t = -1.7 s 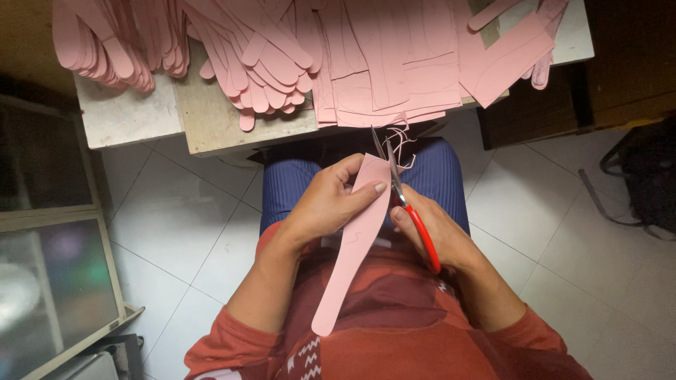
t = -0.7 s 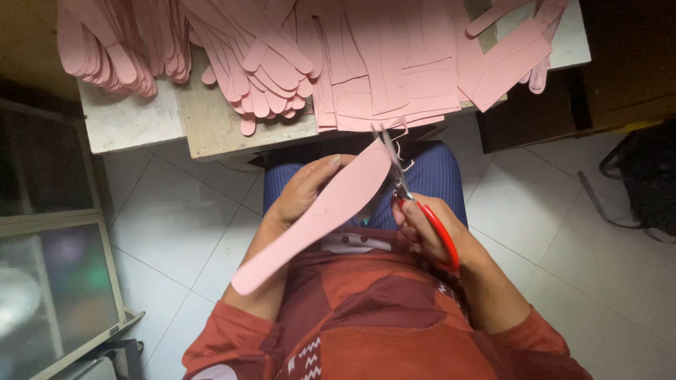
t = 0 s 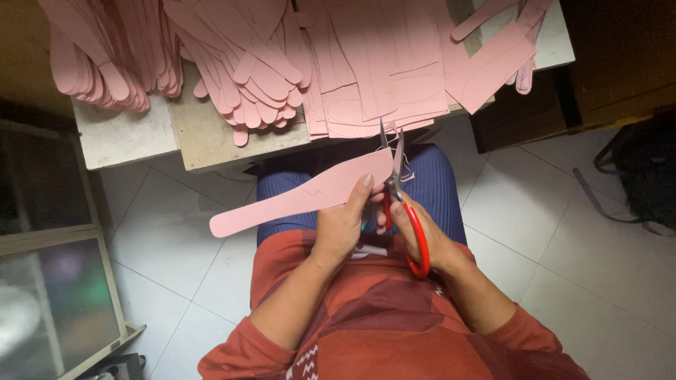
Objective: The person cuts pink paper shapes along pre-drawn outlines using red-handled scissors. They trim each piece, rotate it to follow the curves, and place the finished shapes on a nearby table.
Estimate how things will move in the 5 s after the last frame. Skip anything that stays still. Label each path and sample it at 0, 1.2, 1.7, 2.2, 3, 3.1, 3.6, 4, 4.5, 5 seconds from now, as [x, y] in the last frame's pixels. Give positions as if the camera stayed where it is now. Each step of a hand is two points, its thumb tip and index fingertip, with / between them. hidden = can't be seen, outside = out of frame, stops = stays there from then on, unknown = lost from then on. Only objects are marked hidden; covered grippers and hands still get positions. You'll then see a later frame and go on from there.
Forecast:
red-handled scissors: [398, 198] [390, 210] stops
rounded pink paper cutout: [309, 192] [294, 162] [288, 153] [283, 141] [309, 130] [309, 130] [309, 130] [316, 130] [319, 136] [320, 139]
left hand: [367, 177]/[377, 178] [365, 179]/[366, 177] [356, 178]/[356, 174] [345, 180]/[345, 172] [359, 180]/[348, 163] [359, 179]/[348, 163] [350, 177]/[342, 158] [348, 175]/[340, 158] [351, 178]/[344, 164] [345, 174]/[341, 160]
right hand: [397, 203]/[371, 201] [385, 218]/[364, 206] [383, 217]/[385, 234] [383, 220]/[392, 243] [380, 216]/[376, 223] [380, 217]/[381, 226] [382, 214]/[395, 236] [377, 222]/[367, 218] [377, 218]/[371, 220] [379, 217]/[384, 236]

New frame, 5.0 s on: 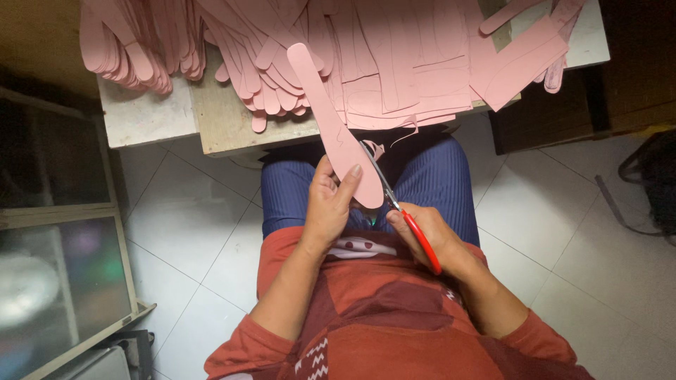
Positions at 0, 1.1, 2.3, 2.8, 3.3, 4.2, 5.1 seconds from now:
red-handled scissors: [399, 209] [384, 200] [401, 154] [393, 155] [387, 163] [378, 196] [382, 201]
rounded pink paper cutout: [335, 129] [259, 27] [257, 50] stops
pink paper sheet with drawn outline: hidden [371, 29] [371, 29] [391, 34] [313, 40] [311, 72] [326, 79]
left hand: [358, 166]/[356, 151] [282, 39]/[230, 8] [392, 81]/[363, 39] [399, 85]/[376, 48] [342, 83]/[325, 65] [344, 150]/[325, 110] [348, 153]/[332, 111]
right hand: [390, 212]/[394, 232] [378, 200]/[381, 224] [388, 147]/[374, 161] [377, 152]/[369, 165] [369, 164]/[364, 173] [367, 206]/[357, 199] [375, 219]/[366, 212]

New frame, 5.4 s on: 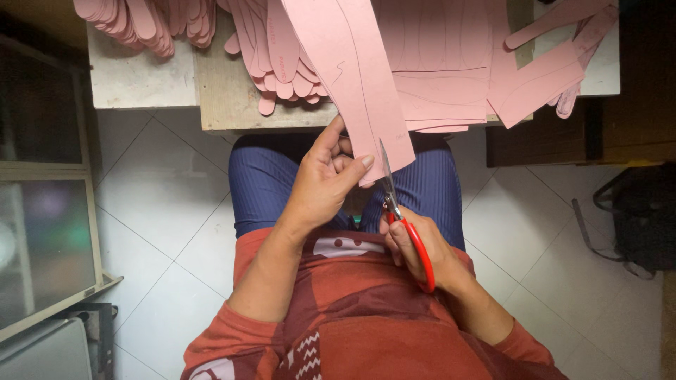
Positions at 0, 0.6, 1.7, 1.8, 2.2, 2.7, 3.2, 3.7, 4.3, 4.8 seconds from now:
red-handled scissors: [396, 213] [400, 213] [411, 216] [410, 214] [411, 214] [420, 217] [416, 217] [410, 213] [421, 214] [421, 215]
pink paper sheet with drawn outline: [352, 76] [351, 75] [368, 88] [362, 86] [365, 94] [378, 107] [376, 104] [359, 108] [380, 122] [379, 120]
left hand: [369, 159]/[358, 110] [361, 148]/[345, 104] [372, 150]/[359, 111] [365, 148]/[349, 107] [373, 157]/[359, 115] [386, 167]/[375, 128] [382, 158]/[371, 119] [357, 147]/[350, 120] [378, 161]/[375, 135] [378, 159]/[375, 134]
right hand: [392, 221]/[387, 235] [393, 220]/[396, 240] [401, 218]/[402, 238] [398, 216]/[403, 236] [399, 224]/[387, 231] [405, 221]/[395, 223] [404, 215]/[394, 209] [418, 221]/[393, 238] [399, 217]/[377, 188] [402, 217]/[378, 186]

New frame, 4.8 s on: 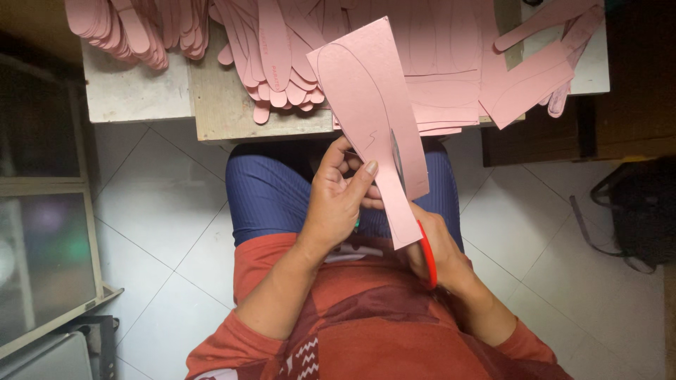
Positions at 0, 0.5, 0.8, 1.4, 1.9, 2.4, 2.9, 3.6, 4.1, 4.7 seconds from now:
pink paper sheet with drawn outline: [372, 127] [369, 129] [375, 151] [382, 163] [375, 171] [389, 194] [385, 196] [390, 213] [380, 214] [381, 225]
left hand: [373, 164]/[369, 140] [362, 149]/[357, 126] [369, 152]/[360, 130] [374, 162]/[370, 143] [364, 149]/[357, 126] [383, 166]/[378, 140] [380, 166]/[377, 142] [388, 169]/[388, 150] [382, 167]/[384, 151] [389, 179]/[389, 159]
right hand: [398, 221]/[374, 190] [401, 224]/[389, 222] [395, 232]/[385, 208] [390, 232]/[383, 198] [390, 228]/[386, 223] [401, 226]/[385, 200] [406, 225]/[400, 234] [402, 227]/[386, 209] [404, 225]/[398, 230] [402, 221]/[390, 210]

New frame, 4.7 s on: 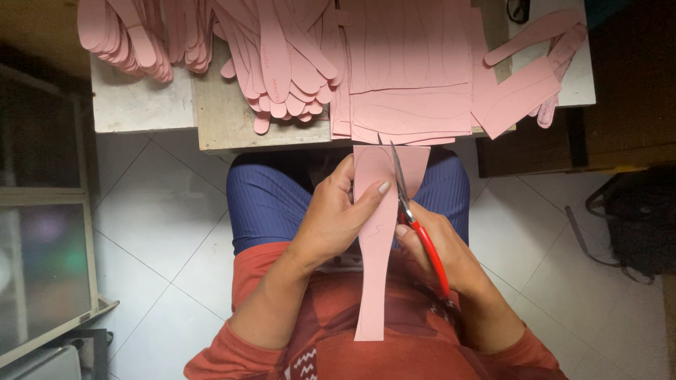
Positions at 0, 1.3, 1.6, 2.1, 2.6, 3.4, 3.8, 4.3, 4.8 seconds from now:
red-handled scissors: [411, 220] [413, 213] [408, 215] [408, 214] [408, 217] [407, 232] [406, 236] [407, 235] [412, 211]
pink paper sheet with drawn outline: [377, 230] [373, 228] [373, 235] [372, 234] [358, 244] [326, 254] [318, 253] [302, 245] [306, 166]
left hand: [385, 185]/[384, 167] [385, 168]/[388, 155] [387, 183]/[378, 159] [392, 187]/[382, 160] [387, 199]/[382, 172] [370, 221]/[377, 191] [368, 226]/[379, 196] [348, 196]/[374, 192] [385, 171]/[391, 169]
right hand: [397, 226]/[386, 216] [401, 229]/[385, 212] [396, 227]/[382, 220] [398, 221]/[391, 229] [396, 225]/[384, 221] [399, 243]/[391, 241] [399, 251]/[396, 248] [402, 248]/[407, 255] [407, 216]/[383, 211]

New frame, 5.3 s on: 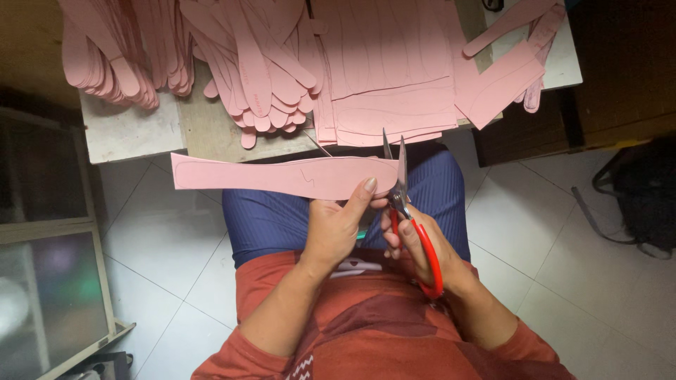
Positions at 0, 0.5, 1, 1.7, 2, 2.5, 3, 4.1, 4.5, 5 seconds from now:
red-handled scissors: [405, 213] [403, 223] [400, 220] [399, 224] [401, 229] stops
pink paper sheet with drawn outline: [294, 176] [283, 158] [285, 136] [301, 130] [299, 125] [298, 122] [334, 134] [343, 163] [337, 162] [349, 167]
left hand: [370, 181]/[382, 177] [357, 185]/[368, 178] [356, 173]/[346, 157] [366, 187]/[354, 168] [362, 187]/[349, 166] [348, 179]/[340, 160] [367, 193]/[358, 171] [366, 197]/[355, 168] [361, 194]/[342, 156] [345, 186]/[328, 142]
right hand: [406, 220]/[376, 211] [400, 233]/[403, 246] [392, 229]/[387, 236] [399, 239]/[382, 233] [393, 237]/[394, 244] [389, 237]/[401, 247] [388, 243]/[373, 215] [384, 245]/[376, 215] [392, 238]/[388, 239] [385, 241]/[378, 227]

